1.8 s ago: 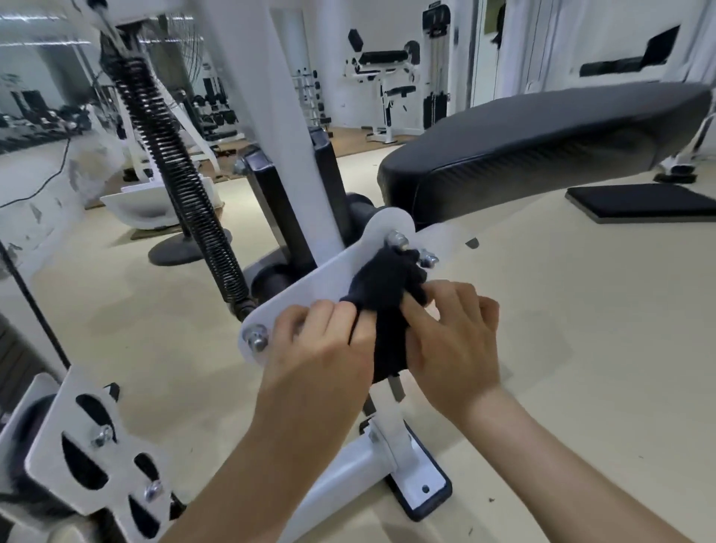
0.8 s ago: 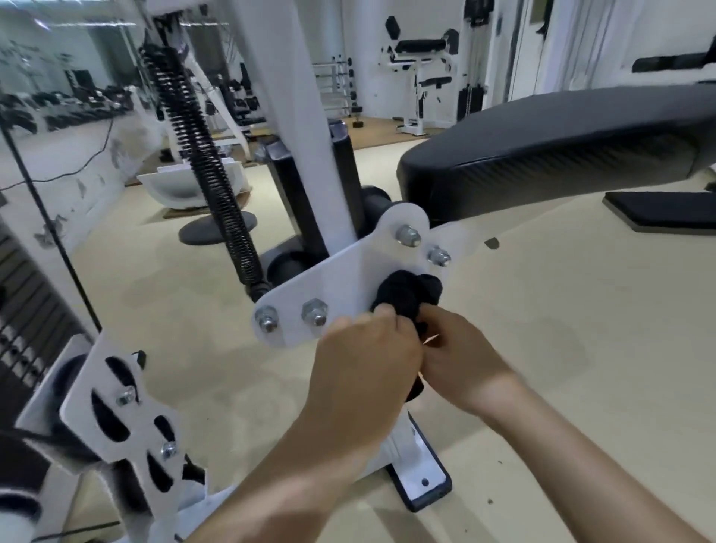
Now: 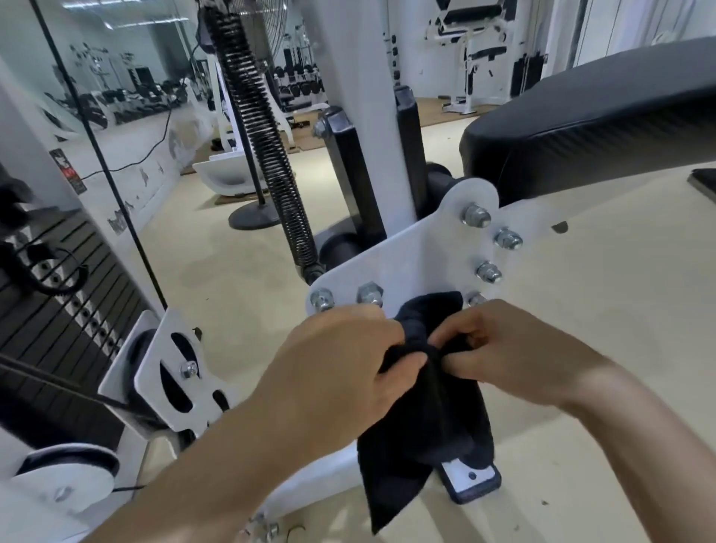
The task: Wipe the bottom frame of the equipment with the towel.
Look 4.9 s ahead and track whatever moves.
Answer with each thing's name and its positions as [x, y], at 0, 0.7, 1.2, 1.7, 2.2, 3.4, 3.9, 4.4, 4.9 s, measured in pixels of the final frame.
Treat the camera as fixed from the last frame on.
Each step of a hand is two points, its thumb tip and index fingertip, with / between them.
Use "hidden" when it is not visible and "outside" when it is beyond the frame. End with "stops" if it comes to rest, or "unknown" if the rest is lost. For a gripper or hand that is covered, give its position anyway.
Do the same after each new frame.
black towel: [427, 403] [395, 377] [371, 327] [425, 302] [385, 316] [433, 296] [416, 316] [491, 286] [461, 292]
left hand: [425, 344]/[375, 360] [363, 281]/[365, 252] [309, 266]/[304, 265] [289, 299]/[291, 308] [334, 240]/[321, 267] [386, 196]/[401, 167] [403, 211]/[411, 188] [479, 203]/[470, 189] [411, 320]/[426, 287]
right hand: [452, 364]/[437, 367] [370, 296]/[353, 269] [373, 288]/[357, 271] [324, 285]/[301, 282] [348, 287]/[347, 243] [413, 182]/[399, 186] [424, 215]/[417, 225] [508, 191]/[491, 182] [448, 328]/[437, 317]

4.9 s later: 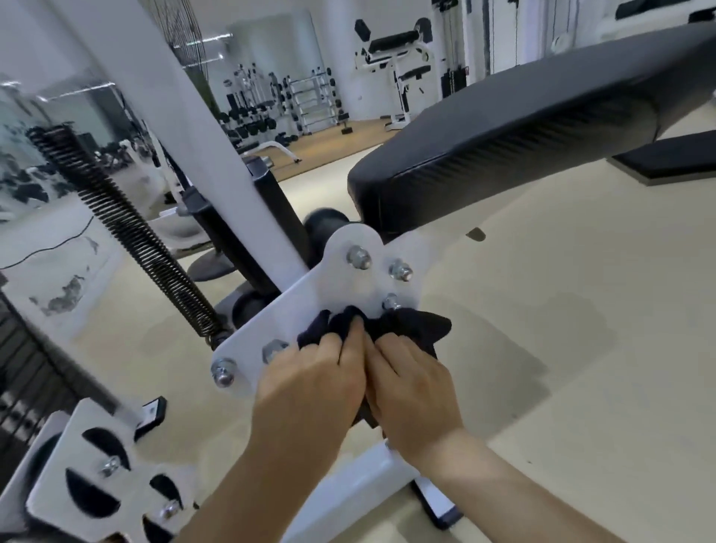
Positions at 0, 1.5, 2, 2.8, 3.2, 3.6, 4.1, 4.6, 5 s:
black towel: [375, 328] [410, 360] [402, 350] [275, 383] [223, 410] [259, 396] [299, 374] [336, 324] [439, 313]
left hand: [329, 367]/[339, 330] [390, 355]/[398, 301] [378, 409]/[387, 340] [261, 449]/[272, 419] [160, 373]/[168, 320] [269, 398]/[232, 341] [233, 382]/[248, 378] [276, 384]/[297, 358] [388, 313]/[399, 295]
right hand: [369, 366]/[359, 356] [420, 321]/[406, 302] [410, 352]/[397, 347] [273, 416]/[272, 400] [243, 342]/[222, 317] [267, 375]/[235, 338] [358, 356]/[335, 363] [355, 342]/[343, 324] [462, 263]/[456, 254]

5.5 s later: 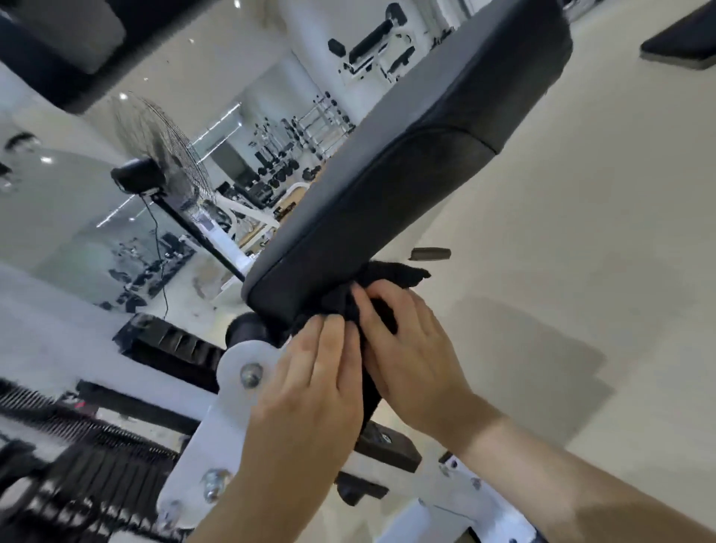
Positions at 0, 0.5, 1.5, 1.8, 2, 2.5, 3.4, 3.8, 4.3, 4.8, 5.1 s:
black towel: [356, 300] [489, 189] [423, 296] [419, 431] [419, 341] [401, 281] [484, 170] [493, 164] [472, 200] [350, 340] [183, 371]
left hand: [322, 359]/[319, 328] [438, 273]/[438, 216] [357, 371]/[370, 310] [377, 375]/[397, 295] [364, 321]/[387, 272] [364, 305]/[355, 278] [488, 211]/[521, 133] [508, 119]/[550, 52] [532, 113]/[561, 20] [266, 394]/[273, 328] [168, 478]/[190, 451]
right hand: [365, 330]/[360, 285] [445, 230]/[458, 174] [444, 256]/[439, 220] [388, 328]/[371, 330] [407, 277]/[415, 262] [428, 288]/[430, 264] [478, 181]/[481, 148] [456, 202]/[461, 163] [433, 249]/[421, 203] [357, 428]/[319, 369] [206, 437]/[163, 432]

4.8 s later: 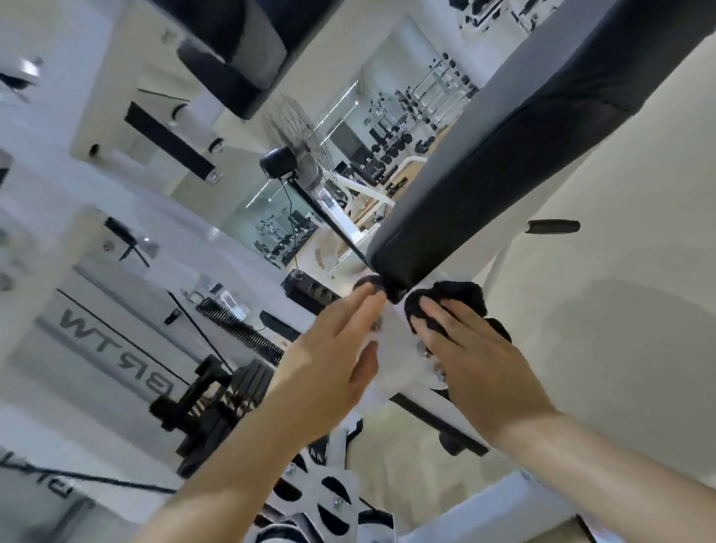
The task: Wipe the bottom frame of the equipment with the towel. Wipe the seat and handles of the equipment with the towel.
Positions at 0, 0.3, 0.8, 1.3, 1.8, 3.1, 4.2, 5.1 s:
black towel: [450, 307] [318, 317] [173, 245] [90, 169] [17, 135] [194, 264] [192, 347] [183, 292]
left hand: [377, 341]/[382, 290] [310, 390]/[323, 376] [223, 327]/[207, 298] [146, 253]/[164, 251] [150, 271]/[161, 247] [111, 291]/[89, 242] [157, 297]/[152, 302] [134, 254]/[155, 261]
right hand: [454, 385]/[420, 329] [335, 365]/[307, 358] [174, 243]/[163, 229] [95, 170]/[80, 153] [71, 168]/[30, 148] [210, 299]/[180, 286] [139, 332]/[121, 321] [209, 293]/[198, 291]

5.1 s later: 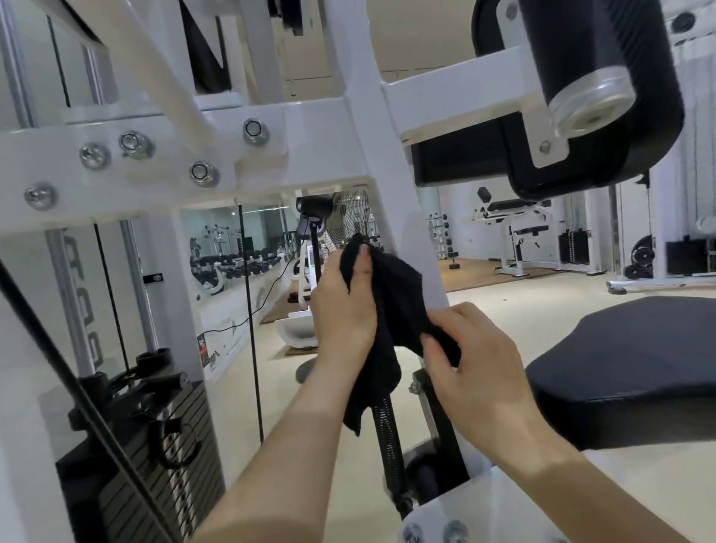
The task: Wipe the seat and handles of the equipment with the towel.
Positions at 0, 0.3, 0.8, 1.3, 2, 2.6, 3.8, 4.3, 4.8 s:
black towel: [387, 313] [396, 341] [402, 331] [465, 403] [421, 250] [447, 312] [511, 440] [561, 510] [560, 534]
left hand: [363, 245]/[370, 262] [337, 295]/[343, 280] [360, 314]/[364, 266] [474, 327]/[457, 329] [441, 216]/[398, 218] [461, 312]/[427, 316] [545, 519]/[546, 506] [534, 535]/[550, 504] outside/[574, 538]
right hand: [425, 337]/[412, 325] [450, 324]/[416, 305] [461, 311]/[447, 298] [482, 350]/[477, 316] [453, 362]/[458, 306] [480, 370]/[461, 352] [529, 494]/[511, 470] outside/[556, 524] outside

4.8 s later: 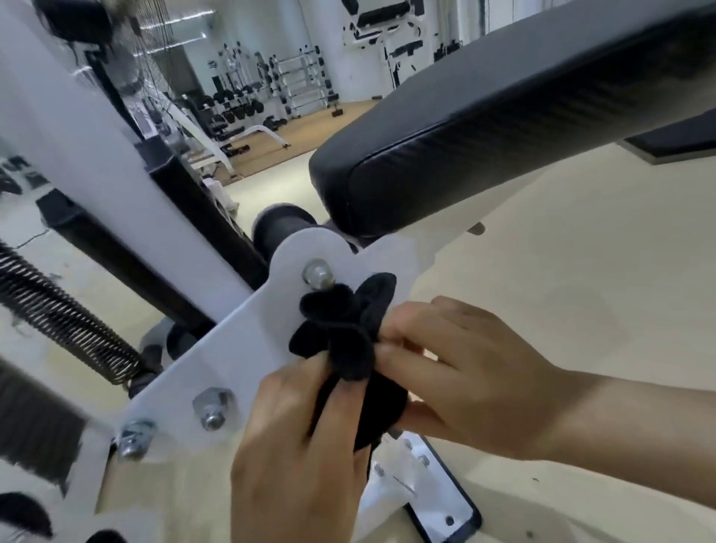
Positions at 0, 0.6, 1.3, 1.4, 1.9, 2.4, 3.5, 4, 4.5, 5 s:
black towel: [352, 347] [429, 286] [616, 175] [621, 158] [474, 228] [464, 231] [447, 266] [416, 298] [384, 308] [445, 233]
left hand: [359, 388]/[361, 348] [440, 310]/[437, 264] [598, 224]/[620, 150] [605, 219]/[645, 140] [495, 311]/[499, 288] [494, 280]/[498, 253] [448, 338]/[454, 284] [444, 375]/[424, 304] [461, 304]/[419, 261] [469, 266]/[467, 206]
right hand: [389, 373]/[385, 354] [443, 282]/[455, 270] [603, 162]/[636, 144] [616, 147]/[623, 124] [497, 266]/[453, 215] [464, 287]/[466, 193] [455, 291]/[435, 224] [425, 304]/[391, 271] [432, 324]/[419, 320] [474, 235]/[456, 234]

